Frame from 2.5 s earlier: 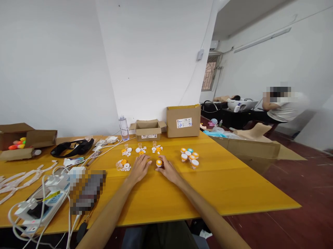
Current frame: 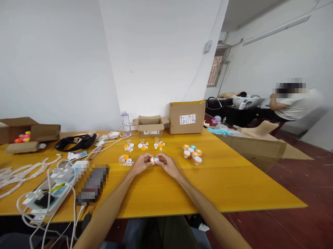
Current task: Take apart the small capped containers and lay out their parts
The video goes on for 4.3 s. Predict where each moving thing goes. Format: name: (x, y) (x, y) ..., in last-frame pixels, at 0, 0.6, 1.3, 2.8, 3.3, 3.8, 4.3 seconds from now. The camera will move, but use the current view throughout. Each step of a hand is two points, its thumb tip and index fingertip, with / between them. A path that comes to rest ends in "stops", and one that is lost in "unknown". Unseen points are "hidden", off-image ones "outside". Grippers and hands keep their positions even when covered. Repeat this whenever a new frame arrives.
left hand: (156, 164)/(154, 160) (156, 164)/(154, 160) (157, 165)/(154, 160) (156, 169)/(151, 160) (156, 173)/(153, 163) (156, 168)/(152, 162) (153, 164)/(152, 160)
right hand: (155, 162)/(155, 160) (154, 161)/(154, 159) (154, 162)/(155, 158) (160, 157)/(158, 153) (152, 160)/(145, 153) (153, 156)/(147, 152) (153, 157)/(149, 156)

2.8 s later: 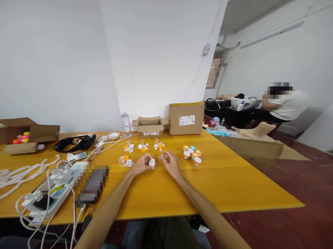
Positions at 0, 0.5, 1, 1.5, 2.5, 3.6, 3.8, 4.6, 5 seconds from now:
small clear plastic cup: (162, 158) hidden hidden hidden hidden (148, 152) stops
white plastic insert: (153, 163) (153, 166) (152, 163) (150, 160) (152, 160) (155, 158) (156, 157) (154, 159) (152, 159)
left hand: (156, 170)/(152, 161) (156, 174)/(153, 164) (156, 169)/(153, 163) (153, 164)/(152, 161) (155, 164)/(152, 160) (154, 167)/(150, 161) (151, 167)/(150, 162) (150, 163)/(151, 161) (151, 159)/(151, 160)
right hand: (160, 157)/(158, 154) (152, 161)/(145, 154) (152, 157)/(147, 153) (153, 158)/(149, 157) (151, 160)/(151, 161) (153, 158)/(152, 159) (154, 157)/(152, 157) (152, 161)/(152, 158) (150, 162)/(150, 159)

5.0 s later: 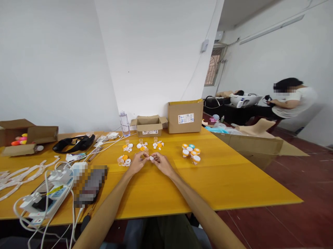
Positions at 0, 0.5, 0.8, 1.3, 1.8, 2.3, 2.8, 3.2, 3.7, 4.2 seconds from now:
right hand: (149, 161)/(149, 158) (149, 159)/(149, 159) (150, 157)/(151, 163) (151, 155)/(152, 163) (151, 154)/(153, 164) (152, 154)/(153, 162) (152, 156)/(153, 161) (153, 159)/(149, 160) (151, 158)/(148, 158) (151, 156)/(152, 164)

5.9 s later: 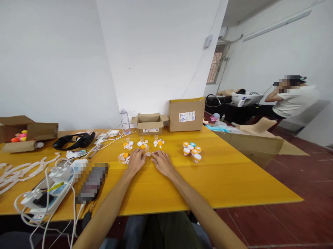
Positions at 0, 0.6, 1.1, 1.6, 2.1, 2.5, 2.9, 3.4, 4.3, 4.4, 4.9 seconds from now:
left hand: (144, 154)/(146, 153) (146, 157)/(147, 157) (146, 157)/(147, 158) (145, 157)/(147, 157) (145, 158)/(145, 155) (142, 160)/(146, 157) (144, 159)/(148, 157) (146, 149)/(147, 151) (143, 158)/(146, 158) (143, 159)/(146, 160) (143, 161)/(146, 162)

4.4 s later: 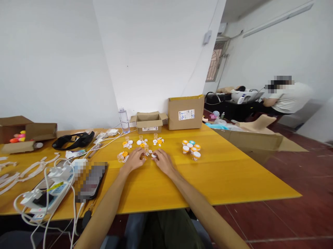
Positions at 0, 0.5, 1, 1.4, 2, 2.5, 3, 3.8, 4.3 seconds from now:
left hand: (142, 158)/(145, 158) (143, 159)/(146, 161) (147, 157)/(148, 159) (151, 155)/(149, 158) (151, 154)/(151, 157) (150, 157)/(150, 158) (147, 158)/(149, 159) (147, 158)/(148, 159) (147, 155)/(150, 155)

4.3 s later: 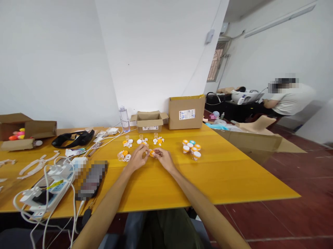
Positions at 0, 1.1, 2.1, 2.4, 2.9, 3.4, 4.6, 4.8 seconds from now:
orange container cap: (152, 154) (152, 156) (152, 156) (152, 156) (154, 152) (149, 160) stops
right hand: (152, 154)/(151, 153) (150, 157)/(148, 155) (153, 156)/(147, 155) (154, 156)/(148, 154) (156, 152)/(151, 151) (150, 158)/(144, 158) (152, 156)/(148, 157) (155, 156)/(147, 156)

